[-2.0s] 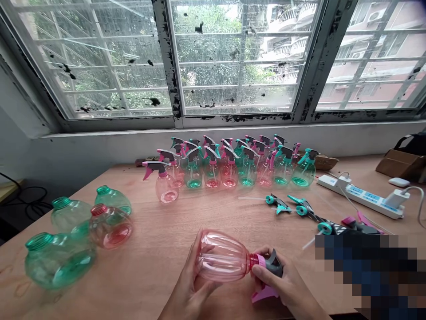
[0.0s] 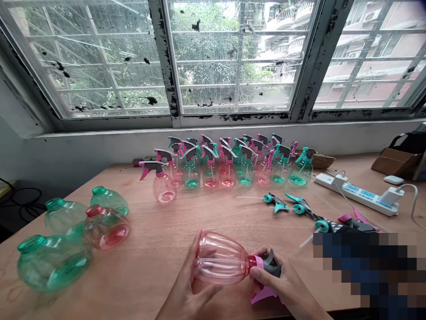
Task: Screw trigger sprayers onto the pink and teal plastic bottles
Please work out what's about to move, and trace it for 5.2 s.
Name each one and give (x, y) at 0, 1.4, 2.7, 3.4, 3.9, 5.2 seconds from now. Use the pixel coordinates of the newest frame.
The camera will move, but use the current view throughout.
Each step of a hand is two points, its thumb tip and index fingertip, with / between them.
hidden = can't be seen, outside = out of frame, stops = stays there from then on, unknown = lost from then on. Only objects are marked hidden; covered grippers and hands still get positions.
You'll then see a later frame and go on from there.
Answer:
left hand: (219, 281)/(199, 232) (220, 284)/(200, 232) (217, 280)/(202, 234) (220, 287)/(199, 232) (220, 291)/(201, 235) (220, 284)/(201, 233)

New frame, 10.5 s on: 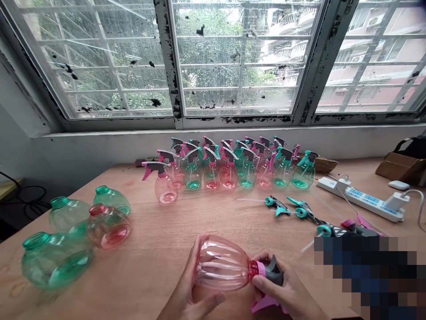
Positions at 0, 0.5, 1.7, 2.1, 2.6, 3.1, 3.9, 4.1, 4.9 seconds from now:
pink plastic bottle: (223, 264) (222, 266) (223, 264) (223, 264) (222, 263) (221, 262) (224, 258) (227, 255) (228, 256)
left hand: (217, 292)/(199, 236) (216, 293)/(199, 237) (216, 285)/(199, 235) (216, 284)/(200, 235) (215, 286)/(199, 236) (210, 277)/(200, 237) (212, 274)/(205, 236) (213, 277)/(207, 241) (210, 274)/(208, 252)
right hand: (253, 278)/(252, 272) (253, 278)/(253, 272) (254, 275)/(254, 271) (254, 273)/(255, 270) (253, 275)/(254, 271) (254, 275)/(254, 275) (256, 265)/(256, 268) (258, 263)/(258, 266) (258, 263)/(258, 272)

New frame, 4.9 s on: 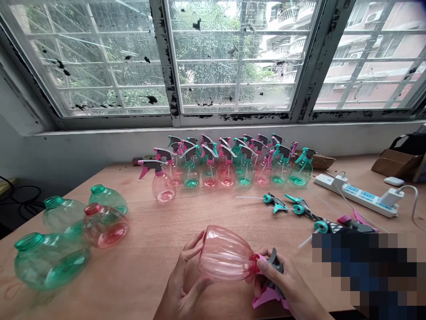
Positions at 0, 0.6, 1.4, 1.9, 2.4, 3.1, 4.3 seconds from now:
pink plastic bottle: (226, 253) (229, 257) (224, 267) (227, 274) (230, 282) (206, 221) (188, 187)
pink and grey trigger sprayer: (272, 271) (274, 280) (274, 288) (273, 294) (271, 301) (233, 200) (188, 166)
left hand: (208, 271)/(206, 250) (204, 274)/(205, 251) (200, 286)/(199, 238) unknown
right hand: (256, 259)/(256, 269) (258, 253)/(255, 285) (254, 298)/(252, 274) unknown

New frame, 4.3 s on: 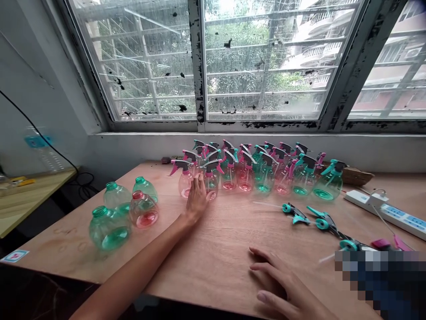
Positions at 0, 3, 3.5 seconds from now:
teal plastic bottle: (145, 188) (239, 265) (240, 260)
left hand: (213, 186)/(209, 175) (242, 303)/(236, 238) (238, 287)/(231, 236)

